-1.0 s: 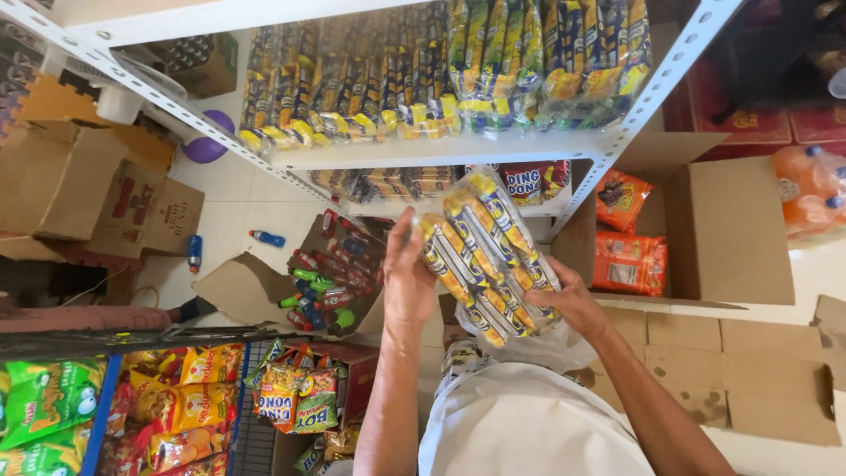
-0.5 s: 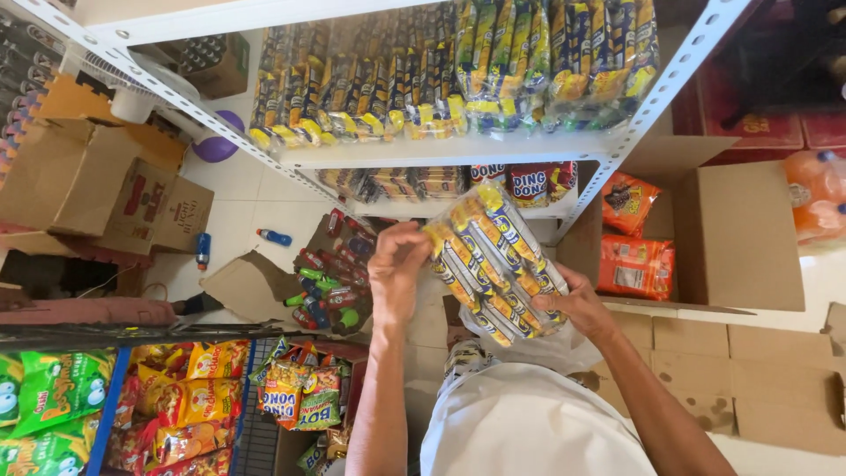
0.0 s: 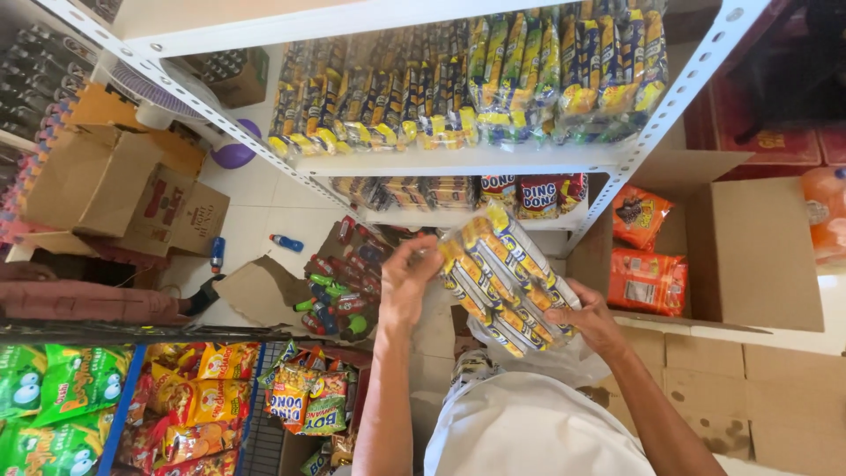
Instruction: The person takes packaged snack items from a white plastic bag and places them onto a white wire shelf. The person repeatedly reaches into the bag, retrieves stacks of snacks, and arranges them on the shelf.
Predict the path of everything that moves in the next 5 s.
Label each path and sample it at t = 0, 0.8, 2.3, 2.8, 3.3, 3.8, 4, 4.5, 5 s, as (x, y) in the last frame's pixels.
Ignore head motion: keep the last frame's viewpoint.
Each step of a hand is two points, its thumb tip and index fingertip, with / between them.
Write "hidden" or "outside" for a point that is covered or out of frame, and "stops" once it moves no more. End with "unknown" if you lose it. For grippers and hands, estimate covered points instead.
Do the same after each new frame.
yellow and blue snack multipack: (506, 280) (516, 290) (527, 280) (540, 279) (528, 275) (500, 243) (501, 261) (463, 234) (404, 174)
left hand: (435, 254)/(431, 239) (440, 263)/(435, 257) (439, 246)/(441, 247) (451, 251)/(453, 254) (475, 269)/(451, 237) (427, 258)/(426, 239) (441, 285)/(433, 238) (449, 258)/(427, 223) (395, 201)/(365, 183)
right hand: (548, 316)/(544, 283) (559, 319)/(557, 297) (595, 292)/(598, 272) (611, 264)/(615, 256) (609, 242)/(608, 228) (568, 227)/(560, 208) (557, 233)/(549, 211) (493, 235)/(518, 181) (449, 242)/(460, 183)

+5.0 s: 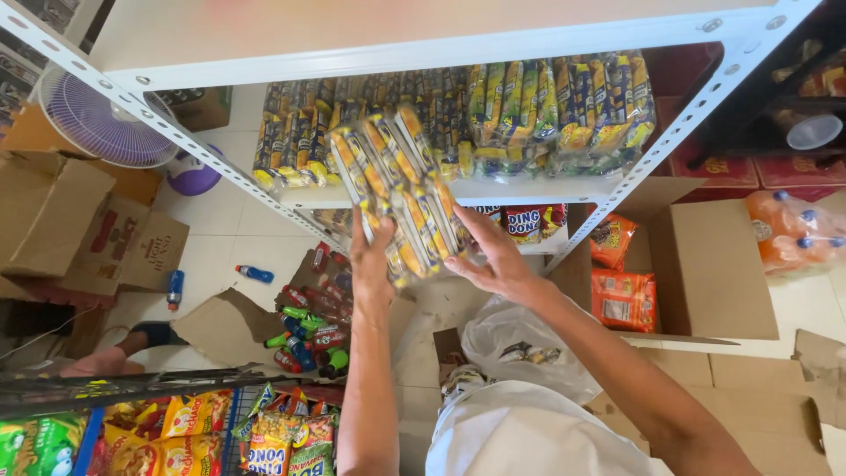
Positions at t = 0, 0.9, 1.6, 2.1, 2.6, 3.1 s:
yellow and blue snack multipack: (400, 196) (428, 113) (441, 116) stops
left hand: (391, 222)/(356, 205) (391, 86)/(379, 80) (446, 121)/(410, 63) (444, 142)/(429, 72) (444, 137)/(420, 69) (439, 144)/(423, 105)
right hand: (447, 263)/(458, 204) (456, 171)/(450, 144) (515, 152)/(494, 114) (521, 132)/(511, 126) (525, 135)/(518, 132) (512, 131)/(513, 129)

